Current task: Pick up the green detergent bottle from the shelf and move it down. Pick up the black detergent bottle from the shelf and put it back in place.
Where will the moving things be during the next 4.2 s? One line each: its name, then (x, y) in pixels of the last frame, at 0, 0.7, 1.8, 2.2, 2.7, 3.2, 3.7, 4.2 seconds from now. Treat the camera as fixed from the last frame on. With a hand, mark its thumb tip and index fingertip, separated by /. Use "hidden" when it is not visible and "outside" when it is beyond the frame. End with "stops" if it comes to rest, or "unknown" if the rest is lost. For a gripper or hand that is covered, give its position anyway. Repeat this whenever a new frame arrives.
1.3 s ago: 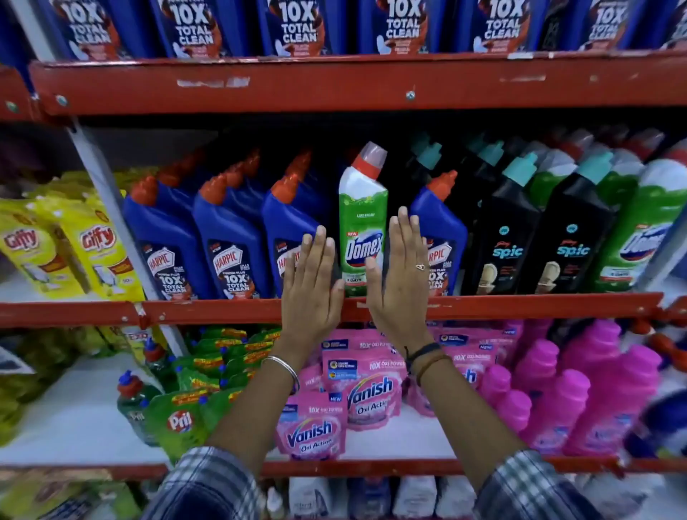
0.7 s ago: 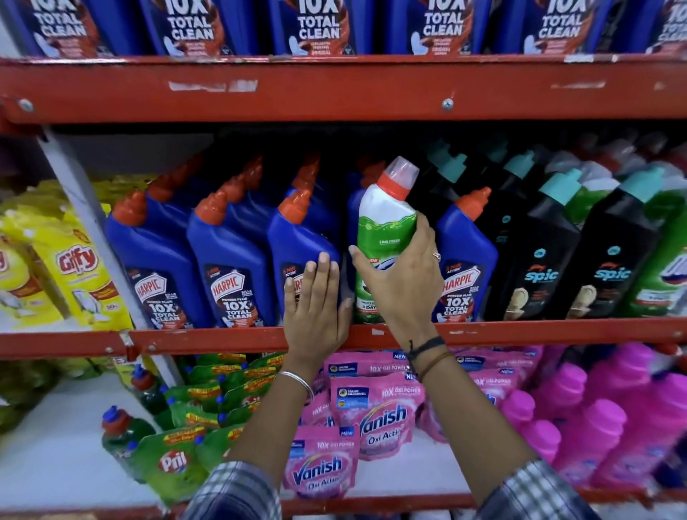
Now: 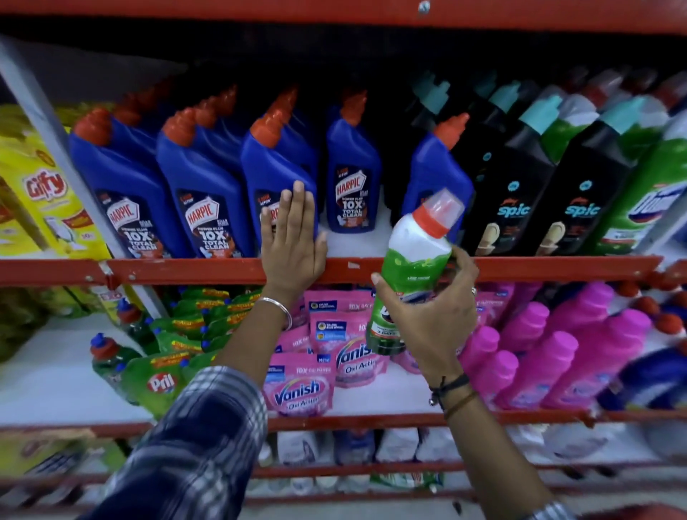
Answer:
green Domex bottle: (411, 273) (398, 356) (395, 367) stops
blue Harpic bottle: (438, 182) (438, 182) (428, 191) (369, 186) (362, 191) stops
black Spic bottle: (581, 188) (581, 188) (581, 188) (581, 188) (581, 188) (581, 188) (588, 184) (577, 153)
right hand: (374, 272)/(446, 245) (377, 361)/(415, 337) (391, 228)/(459, 211) (338, 224)/(406, 199) (333, 228)/(397, 213) (555, 222)/(600, 218) (540, 209)/(614, 201) (507, 190)/(596, 173)

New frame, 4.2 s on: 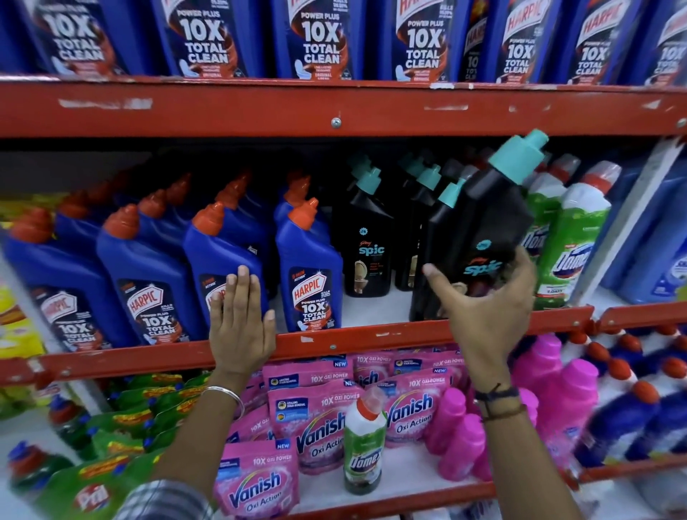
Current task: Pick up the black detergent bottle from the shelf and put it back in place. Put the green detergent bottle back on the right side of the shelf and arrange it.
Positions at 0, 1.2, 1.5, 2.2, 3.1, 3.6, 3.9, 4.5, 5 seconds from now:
green Domex bottle: (365, 442) (365, 442) (365, 442) (394, 402) (540, 224) (516, 242) (516, 241) (517, 247) (517, 247)
black Spic bottle: (485, 231) (378, 258) stops
left hand: (267, 305)/(248, 271) (268, 307)/(250, 273) (267, 306)/(248, 273) (265, 304)/(245, 271) (267, 306)/(248, 273) (266, 305)/(247, 272) (267, 305)/(248, 271) (312, 224)/(295, 201) (301, 226)/(297, 205)
right hand: (433, 263)/(507, 245) (353, 317)/(403, 301) (338, 429)/(388, 406) (368, 419)/(402, 388) (502, 229)/(571, 212) (484, 247)/(544, 230) (483, 246)/(532, 236) (368, 208)/(382, 193) (366, 202)/(373, 206)

